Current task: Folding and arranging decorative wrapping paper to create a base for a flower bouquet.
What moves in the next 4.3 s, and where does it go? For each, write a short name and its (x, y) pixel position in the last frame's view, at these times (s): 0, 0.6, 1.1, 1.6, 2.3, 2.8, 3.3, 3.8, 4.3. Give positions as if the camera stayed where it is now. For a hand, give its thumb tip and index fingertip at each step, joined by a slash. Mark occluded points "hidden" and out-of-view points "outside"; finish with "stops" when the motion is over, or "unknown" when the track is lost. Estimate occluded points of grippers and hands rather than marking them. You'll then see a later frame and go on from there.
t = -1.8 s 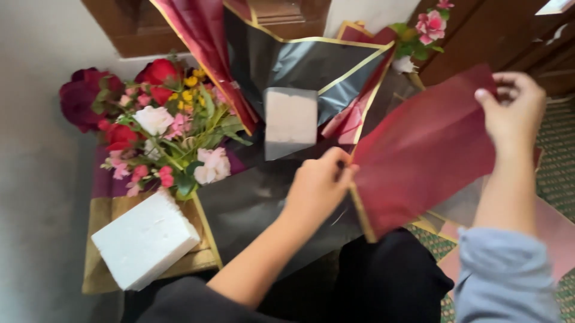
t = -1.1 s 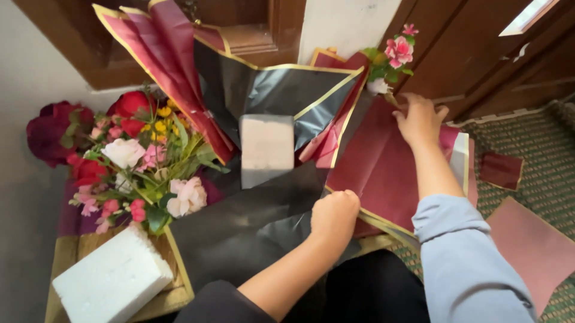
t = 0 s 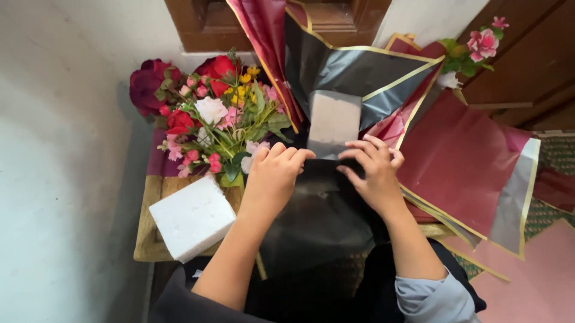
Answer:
black wrapping sheet with one gold edge: (319, 215) (321, 183) (321, 170) (340, 167) (348, 186) (343, 198) (343, 193) (344, 190) (346, 199)
left hand: (299, 172)/(307, 157) (277, 142)/(274, 137) (259, 130)/(254, 124) (284, 140)/(278, 125) (328, 164)/(331, 164) (306, 150)/(309, 146) (295, 143)/(293, 139) (290, 140)/(290, 132) (315, 163)/(312, 151)
right hand: (340, 167)/(341, 155) (386, 145)/(391, 143) (391, 143)/(400, 139) (414, 134)/(432, 123) (348, 161)/(350, 164) (392, 141)/(396, 147) (398, 138)/(404, 142) (399, 136)/(403, 137) (374, 144)/(377, 142)

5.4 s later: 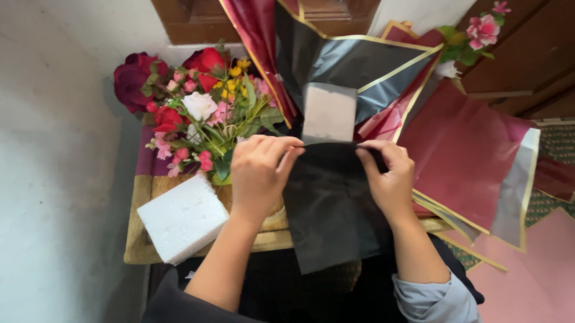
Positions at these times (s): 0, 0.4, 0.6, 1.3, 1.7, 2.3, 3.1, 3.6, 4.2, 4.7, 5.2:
black wrapping sheet with one gold edge: (334, 205) (399, 166) (469, 164) (464, 162) (459, 157) stops
black wrapping sheet with two gold edges: hidden hidden (318, 168) (318, 168) (318, 168) (318, 168) (302, 157) (304, 162) (303, 160) (304, 156) (316, 163)
left hand: (301, 149)/(300, 144) (348, 151)/(327, 119) (412, 186)/(415, 146) (411, 183)/(425, 162) (401, 185)/(403, 189) (302, 206)/(298, 198) (295, 173)/(289, 171) (299, 181)/(291, 169) (289, 172)/(291, 174) (297, 166)/(297, 172) (306, 156)/(304, 157)
right hand: (358, 149)/(359, 146) (457, 136)/(464, 136) (522, 147)/(532, 151) (483, 172)/(503, 158) (469, 174)/(485, 163) (331, 203)/(326, 198) (310, 177)/(309, 172) (312, 183)/(313, 181) (311, 179)/(307, 168) (314, 176)/(309, 166) (329, 156)/(328, 157)

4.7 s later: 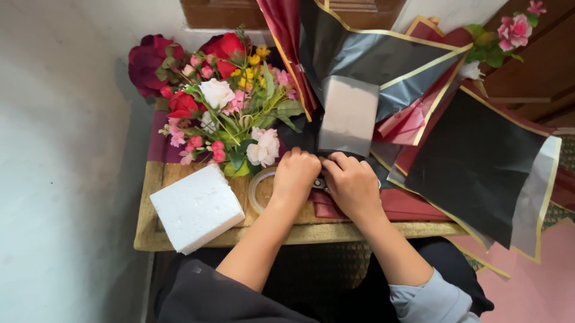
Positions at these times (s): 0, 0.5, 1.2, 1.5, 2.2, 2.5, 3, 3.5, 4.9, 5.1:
black wrapping sheet with two gold edges: (319, 151) (334, 159) (317, 146) (344, 145) (373, 160) (379, 160) (365, 148) (367, 147) (359, 141) (358, 141)
left hand: (310, 160)/(310, 166) (324, 151)/(323, 152) (275, 122)/(273, 123) (274, 129)/(278, 129) (315, 148)/(312, 145) (320, 134)/(317, 131) (342, 93)/(347, 79) (354, 150)/(353, 119) (344, 148)/(355, 127) (342, 148)/(356, 127)
right hand: (328, 171)/(324, 161) (346, 152)/(346, 153) (357, 153)/(360, 151) (420, 137)/(425, 141) (431, 146)/(433, 147) (441, 140)/(442, 145) (407, 124)/(419, 122) (397, 129)/(412, 131) (366, 144)/(371, 135) (366, 144)/(371, 134)

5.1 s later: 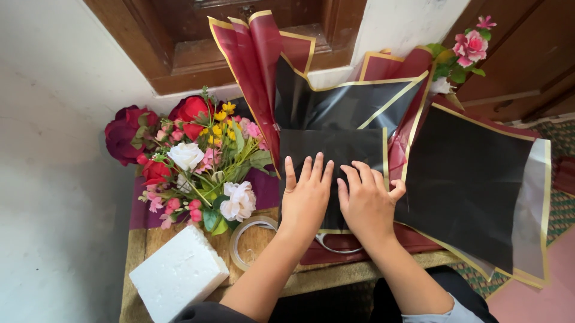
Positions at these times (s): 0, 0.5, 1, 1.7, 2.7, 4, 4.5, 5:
black wrapping sheet with two gold edges: (334, 178) (334, 178) (340, 178) (329, 196) (332, 187) (334, 186) (341, 182) (347, 184)
left hand: (320, 187)/(330, 164) (319, 186)/(330, 164) (331, 189)/(330, 160) (308, 152)/(305, 140) (340, 189)/(333, 168) (336, 187)/(331, 165) (338, 194)/(325, 171) (340, 203)/(331, 177)
right hand: (342, 180)/(346, 169) (346, 177)/(347, 166) (383, 168)/(390, 149) (377, 180)/(383, 159) (347, 172)/(346, 163) (348, 175)/(346, 162) (347, 182)/(347, 172) (353, 179)/(343, 162)

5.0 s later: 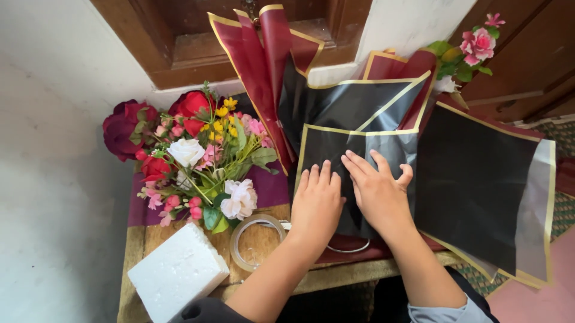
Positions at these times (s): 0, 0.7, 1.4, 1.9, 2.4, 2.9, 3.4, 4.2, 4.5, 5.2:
black wrapping sheet with two gold edges: (350, 181) (349, 181) (358, 186) (348, 194) (342, 196) (337, 239) (316, 217) (326, 222) (320, 224) (313, 224)
left hand: (343, 200)/(334, 174) (339, 199)/(333, 178) (323, 196)/(336, 179) (310, 200)/(313, 195) (293, 196)/(280, 198) (319, 195)/(315, 205) (284, 181)/(276, 181) (324, 202)/(318, 180) (313, 200)/(307, 184) (291, 193)/(284, 195)
right hand: (356, 177)/(347, 159) (346, 181)/(346, 163) (346, 191)/(351, 183) (360, 175)/(362, 158) (356, 180)/(361, 166) (345, 194)/(345, 185) (359, 179)/(365, 181) (343, 189)/(344, 186) (343, 191)/(345, 189) (342, 192)/(342, 191)

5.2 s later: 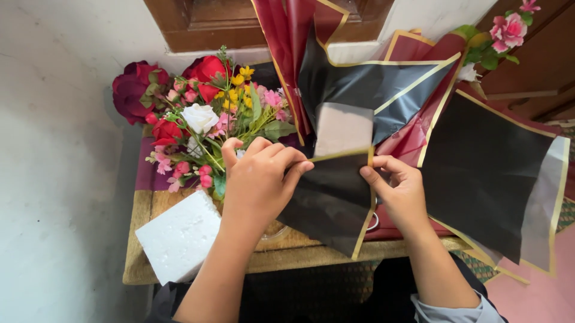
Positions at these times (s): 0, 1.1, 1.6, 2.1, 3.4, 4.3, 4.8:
black wrapping sheet with two gold edges: (328, 199) (338, 191) (330, 198) (328, 211) (328, 213) (343, 197) (345, 198)
left hand: (309, 166)/(302, 167) (311, 153)/(305, 151) (308, 168)/(303, 163) (299, 181)/(300, 194) (299, 189)/(297, 178) (309, 169)/(303, 155) (307, 168)/(304, 159)
right hand: (358, 170)/(358, 170) (392, 158)/(400, 155) (381, 166)/(387, 158) (378, 193)/(379, 192) (380, 183)/(380, 178) (392, 166)/(403, 154) (397, 159)/(407, 157)

